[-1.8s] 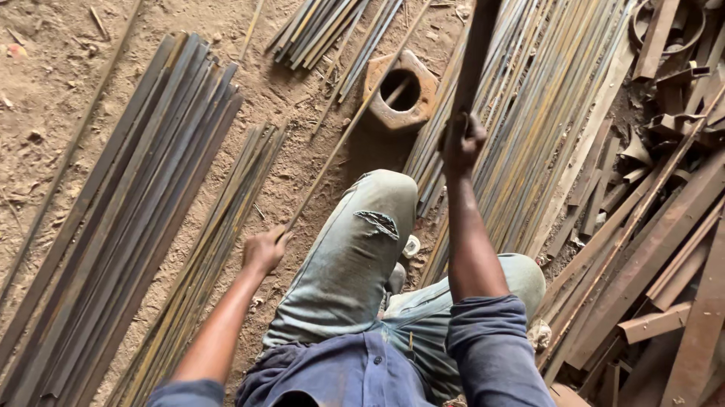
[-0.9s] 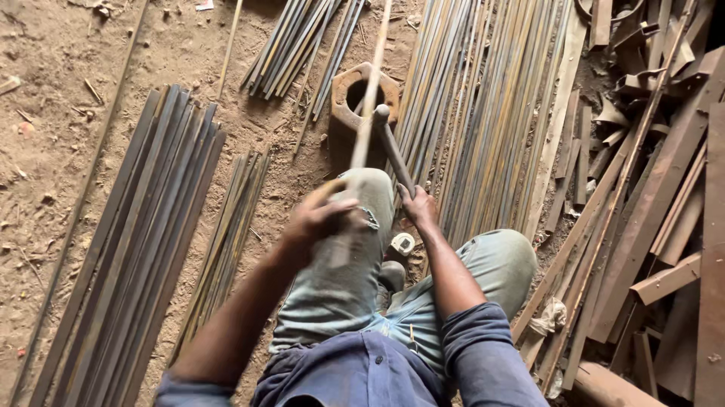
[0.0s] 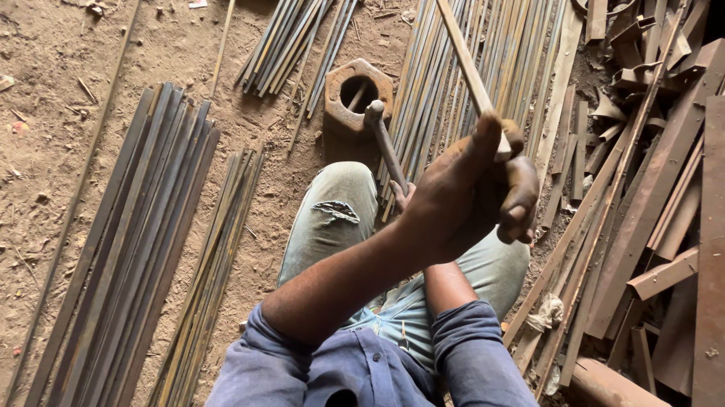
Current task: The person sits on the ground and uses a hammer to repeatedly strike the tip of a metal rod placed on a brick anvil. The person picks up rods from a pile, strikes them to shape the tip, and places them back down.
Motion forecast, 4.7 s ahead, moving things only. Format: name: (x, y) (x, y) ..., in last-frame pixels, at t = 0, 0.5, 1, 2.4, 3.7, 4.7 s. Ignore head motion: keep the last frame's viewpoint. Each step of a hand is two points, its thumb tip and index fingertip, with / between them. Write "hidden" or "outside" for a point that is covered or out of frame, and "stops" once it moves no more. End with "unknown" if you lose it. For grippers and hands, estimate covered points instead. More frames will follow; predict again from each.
hammer: (386, 147) (386, 143) (408, 108) (389, 129) (397, 140) (398, 150)
thin square metal rod: (467, 66) (422, 82) (335, 109) (418, 72) (485, 52) (352, 97)
left hand: (472, 124)/(514, 158) (397, 153)/(433, 178) (305, 204)/(306, 218) (398, 124)/(423, 145) (480, 74)/(530, 68) (313, 189)/(318, 193)
right hand: (400, 187)/(411, 196) (399, 184)/(403, 201) (418, 158)/(413, 174) (399, 188)/(411, 186) stops

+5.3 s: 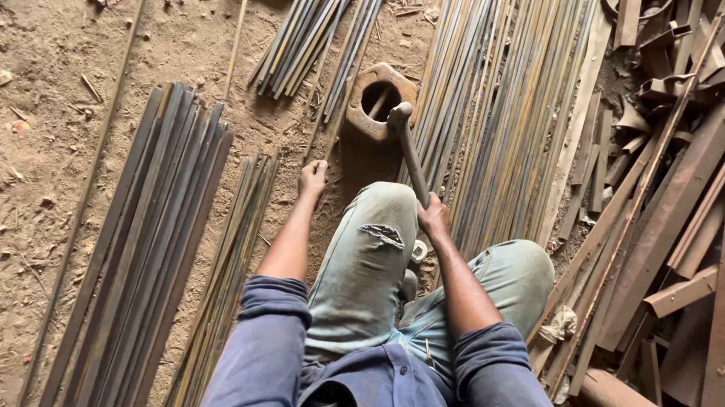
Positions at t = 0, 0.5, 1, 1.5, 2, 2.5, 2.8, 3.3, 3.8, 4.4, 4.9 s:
hammer: (411, 156) (423, 113) (412, 83) (401, 109) (420, 143) (420, 144) (419, 150) (420, 161) (420, 149) (443, 179) (502, 196)
thin square metal rod: (349, 85) (343, 114) (345, 130) (318, 180) (293, 209) (249, 267) hidden hidden hidden hidden hidden
left hand: (322, 161)/(323, 164) (288, 209)/(289, 212) (282, 250)/(282, 250) (256, 309)/(251, 304) (243, 335)/(234, 341) (216, 379)/(190, 386) (272, 280)/(216, 255) (272, 272)/(234, 247) (292, 263)/(245, 230) (375, 157)/(362, 121) unknown
right hand: (414, 199)/(425, 198) (430, 167)/(425, 179) (422, 128)/(417, 143) (417, 141)/(415, 154) (433, 175)/(439, 185) (433, 178)/(436, 191) (434, 186)/(436, 198) (432, 197)/(435, 201) (426, 191)/(429, 197) (439, 204)/(436, 224) (484, 215)/(483, 220)

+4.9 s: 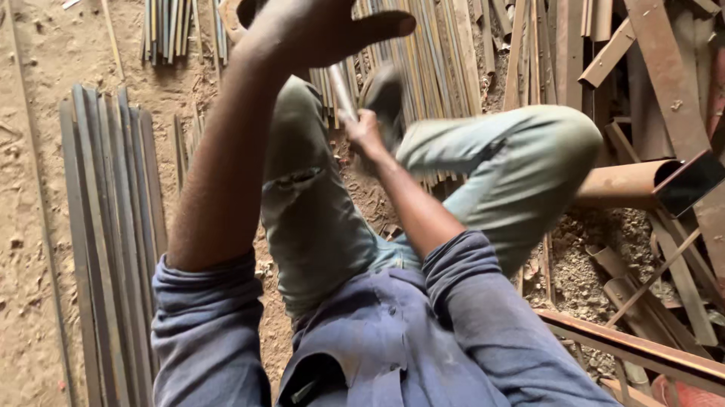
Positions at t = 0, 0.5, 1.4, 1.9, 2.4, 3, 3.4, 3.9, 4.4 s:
hammer: (342, 90) (305, 144) (305, 144) (305, 144) (308, 133) (317, 141) stops
thin square metal rod: (113, 40) (113, 40) (113, 40) (70, 42) (203, 20) (207, 27) (207, 23) (206, 18) (216, 28)
right hand: (340, 117)/(346, 123) (338, 152)/(341, 150) (324, 195)/(321, 180) (314, 191)/(318, 182) (319, 172)/(316, 158) (322, 170)/(330, 149) stops

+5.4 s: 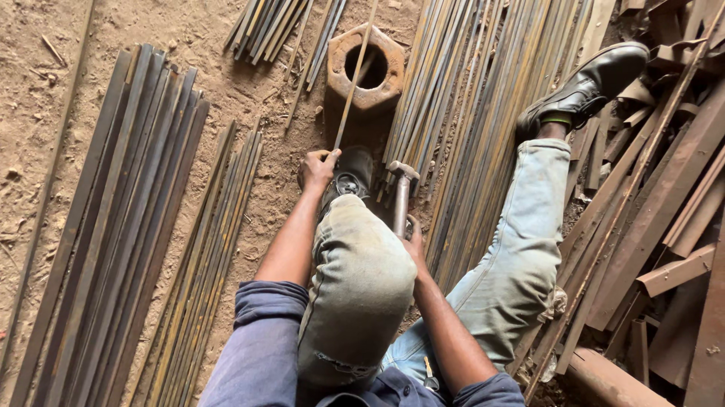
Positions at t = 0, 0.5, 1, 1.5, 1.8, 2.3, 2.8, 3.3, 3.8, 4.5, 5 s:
hammer: (401, 206) (402, 207) (401, 207) (398, 218) (400, 221) (408, 210) (467, 122) (445, 59) (405, 98) (393, 118) (391, 119)
thin square metal rod: (357, 75) (358, 65) (381, 58) (563, 16) (594, 7) (434, 61) (372, 88) (372, 97) (356, 118) (491, 103) (549, 103)
left hand: (339, 151)/(335, 159) (338, 150)/(334, 161) (344, 148)/(347, 147) (554, 37)/(583, 62) (583, 9)/(612, 52) (428, 56)/(439, 76) (337, 182)/(340, 194) (329, 206)/(329, 217) (309, 251)/(309, 255) (482, 94)/(515, 109) (525, 74)/(553, 87)
right hand: (388, 235)/(408, 214) (390, 235)/(409, 213) (388, 237)/(407, 217) (388, 239)/(399, 226) (410, 238)/(382, 244) (402, 262)/(383, 273) (450, 185)/(444, 192) (445, 118)/(435, 130) (409, 146)/(409, 150) (402, 185)/(410, 174) (407, 178)/(408, 186)

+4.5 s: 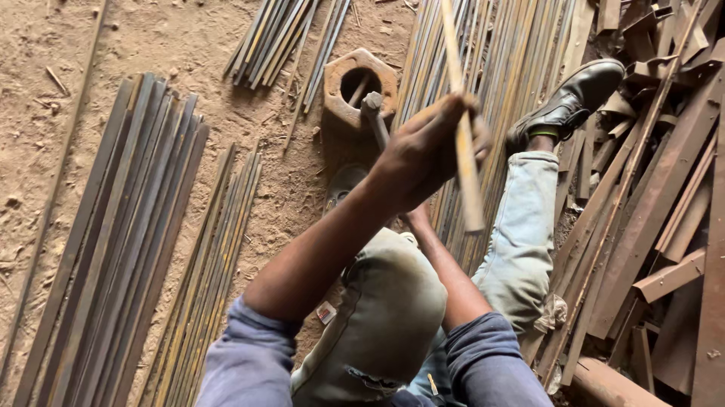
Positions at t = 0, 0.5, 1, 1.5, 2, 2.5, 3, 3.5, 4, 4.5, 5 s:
hammer: (379, 130) (378, 131) (370, 110) (406, 148) (442, 79) (397, 131) (391, 115) (386, 99) (411, 138) (437, 91) (432, 72)
thin square metal rod: (460, 107) (511, 105) (438, 103) (354, 97) (346, 140) (344, 119) (466, 190) (473, 181) (352, 103) (346, 147) (328, 169)
left hand: (451, 99)/(481, 112) (485, 80)/(511, 90) (421, 70)/(462, 76) (317, 190)/(318, 193) (284, 272)/(284, 272) (305, 231)/(307, 242) (437, 97)/(462, 110) (432, 70)/(463, 85) (317, 202)/(319, 204) (285, 281)/(285, 280) (266, 321)/(263, 317)
right hand: (391, 194)/(399, 183) (395, 187)/(398, 195) (393, 185)/(393, 192) (416, 187)/(407, 199) (432, 139)/(426, 140) (405, 167)/(409, 174) (409, 178)/(416, 178) (413, 171)/(413, 181) (421, 175)/(415, 195) (426, 142)/(421, 153) (430, 127)/(424, 136)

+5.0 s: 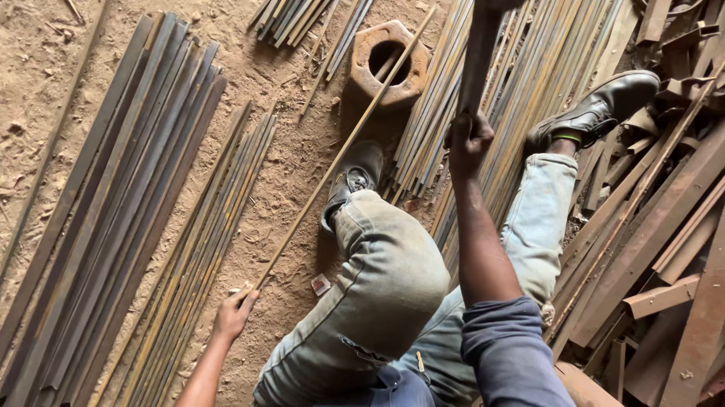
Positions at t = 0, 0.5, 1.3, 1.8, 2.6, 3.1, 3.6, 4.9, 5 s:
hammer: (476, 62) (427, 121) (412, 96) (419, 121) (428, 122) (491, 81) (439, 97) (409, 123) (409, 124)
thin square metal rod: (346, 147) (349, 129) (483, 96) (616, 108) (419, 103) (392, 87) (399, 80) (652, 15) (654, 17)
left hand: (261, 289)/(258, 285) (271, 266)/(268, 262) (474, 143)/(485, 100) (600, 196)/(627, 198) (367, 181)/(381, 195) (339, 180)/(339, 192) (347, 173)/(345, 184) (620, 7)/(652, 37) (624, 9)/(647, 49)
right hand: (463, 119)/(453, 128) (425, 157)/(428, 171) (418, 161)/(423, 170) (421, 158)/(428, 170) (433, 158)/(428, 178) (472, 146)/(462, 155) (433, 149)/(429, 157) (415, 178)/(412, 194) (416, 177)/(412, 194)

